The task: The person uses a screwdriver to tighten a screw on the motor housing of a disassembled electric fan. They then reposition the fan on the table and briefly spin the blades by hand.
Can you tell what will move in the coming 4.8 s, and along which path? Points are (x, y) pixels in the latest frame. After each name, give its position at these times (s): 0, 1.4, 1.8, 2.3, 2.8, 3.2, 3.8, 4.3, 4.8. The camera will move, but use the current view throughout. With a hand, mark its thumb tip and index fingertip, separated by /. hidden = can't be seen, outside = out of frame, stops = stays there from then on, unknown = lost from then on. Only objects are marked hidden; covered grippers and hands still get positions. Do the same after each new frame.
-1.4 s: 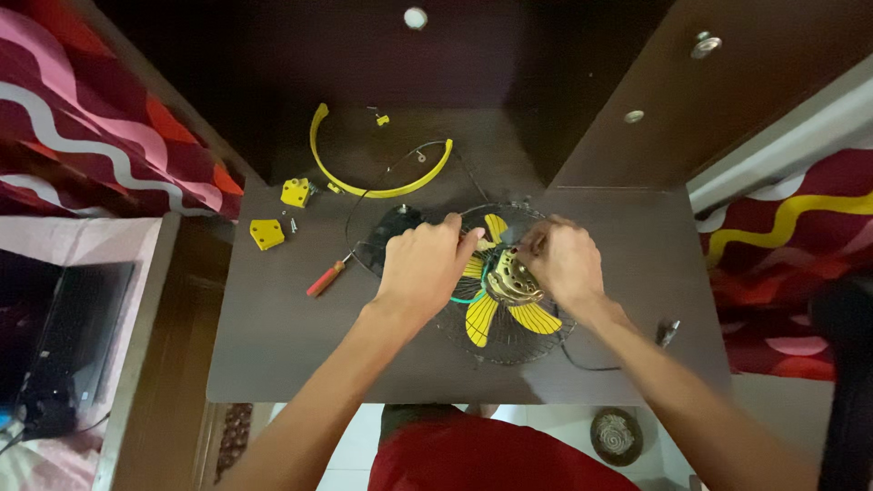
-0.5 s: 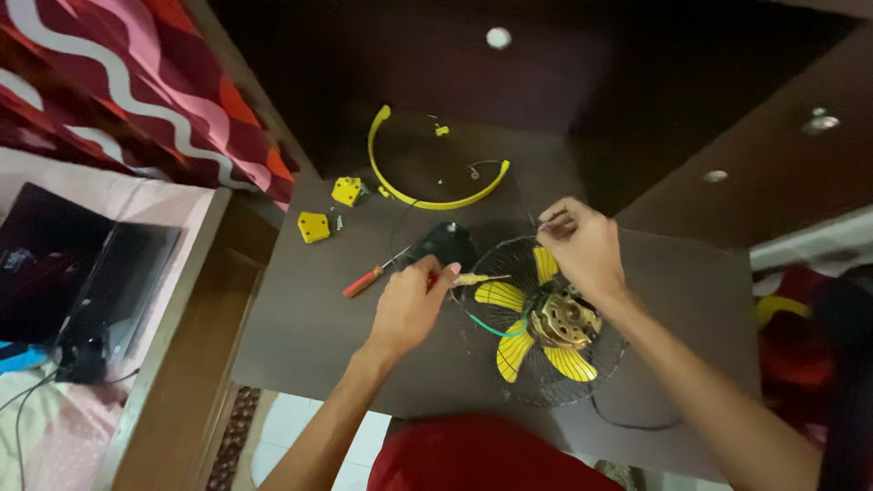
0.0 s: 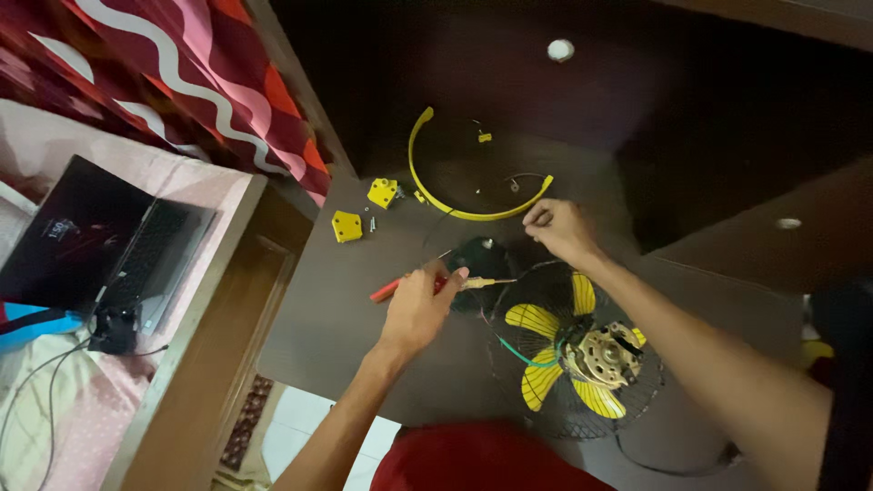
fan head with yellow blades and wire cage: (580, 352) (580, 352) (580, 352) (580, 352) (580, 352) (580, 352) (580, 352) (580, 352) (564, 361)
yellow tester screwdriver with red cap: (473, 284) (454, 261) (453, 261) (455, 262) (484, 277) (509, 313) (539, 314) (553, 263) (499, 332)
small black bent bracket: (625, 344) (625, 344) (625, 344) (625, 344) (625, 344) (625, 344) (620, 358) (618, 367) (619, 366)
small silver screw: (528, 224) (511, 203) (481, 213) stops
left hand: (464, 272)/(447, 291) (440, 249)/(432, 272) (441, 251)/(432, 270) (442, 251)/(431, 275) (479, 264)/(462, 278) (513, 302)/(494, 308) (541, 290)/(533, 286) (573, 254)/(568, 254) (602, 341)/(580, 308)
right hand: (529, 230)/(529, 224) (519, 207)/(516, 204) (523, 203)/(520, 200) (540, 199)/(537, 196) (583, 233)/(577, 223) (634, 299)/(630, 282) (622, 375)/(645, 346) (607, 386)/(632, 363) (609, 377)/(623, 369)

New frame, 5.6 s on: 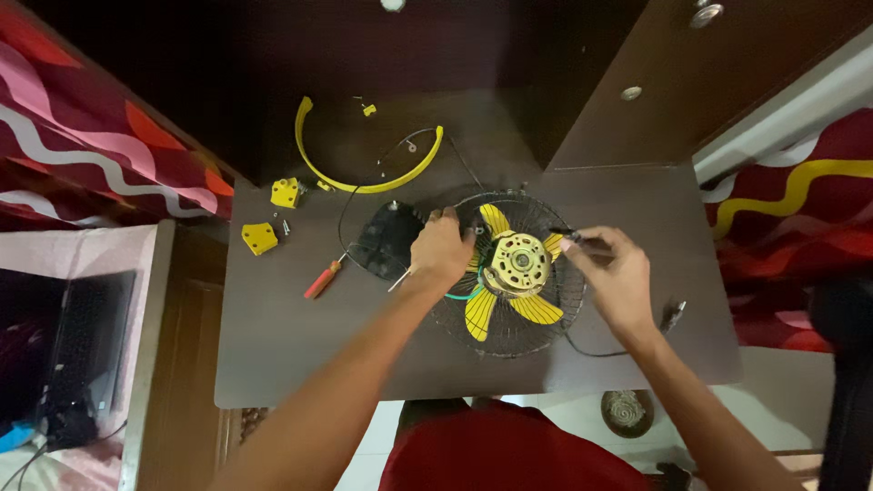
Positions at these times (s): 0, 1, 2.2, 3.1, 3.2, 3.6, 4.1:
fan head with yellow blades and wire cage: (507, 274) (512, 269) (506, 276) (508, 255) (510, 251) (493, 250) (478, 261)
yellow tester screwdriver with red cap: (406, 276) (391, 309) (395, 294) (404, 282) (386, 333) (367, 335) (379, 341)
black motor cover: (387, 239) (387, 239) (387, 239) (387, 239) (394, 227) (395, 190) (395, 182)
small black bent bracket: (576, 239) (580, 193) (526, 200) stops
left hand: (472, 231)/(451, 220) (453, 249)/(435, 248) (420, 272)/(394, 276) (425, 264)/(408, 263) (435, 265)/(419, 260) (436, 269)/(415, 252) (405, 254)/(404, 278)
right hand: (564, 246)/(570, 239) (568, 200)/(575, 196) (559, 270)/(586, 263) (557, 232)/(596, 216) (556, 229)/(604, 216) (558, 246)/(622, 260) (522, 269)/(595, 282)

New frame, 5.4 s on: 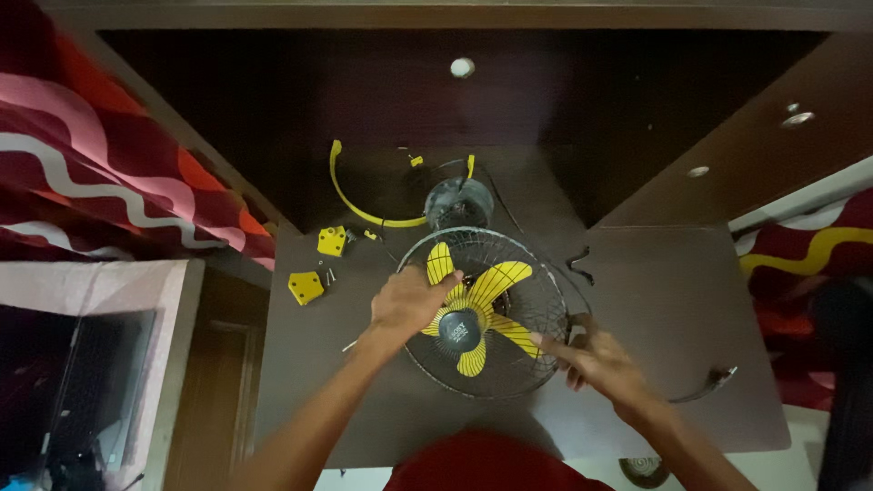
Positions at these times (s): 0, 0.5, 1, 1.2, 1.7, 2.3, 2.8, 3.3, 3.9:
fan head with yellow blades and wire cage: (480, 311) (481, 315) (497, 311) (500, 311) (506, 314) (523, 311) stops
yellow tester screwdriver with red cap: (360, 340) hidden hidden hidden (382, 304) (368, 283) (446, 234) (457, 237) (457, 228)
black motor cover: (458, 207) (466, 211) (477, 200) (478, 201) (480, 203) (479, 200) (469, 201) stops
left hand: (461, 277)/(425, 293) (421, 299)/(393, 289) (453, 269)/(410, 281) (451, 273)/(413, 285) (402, 296)/(399, 296) (351, 290)/(362, 289) (445, 239)/(442, 233) (450, 245)/(447, 246) (449, 232)/(450, 231)
right hand: (531, 336)/(570, 327) (542, 335)/(583, 317) (588, 308)/(556, 315) (588, 307)/(559, 316) (598, 311)/(565, 315) (614, 297)/(585, 303) (554, 232)/(570, 239) (544, 230)/(564, 228) (535, 227)/(554, 233)

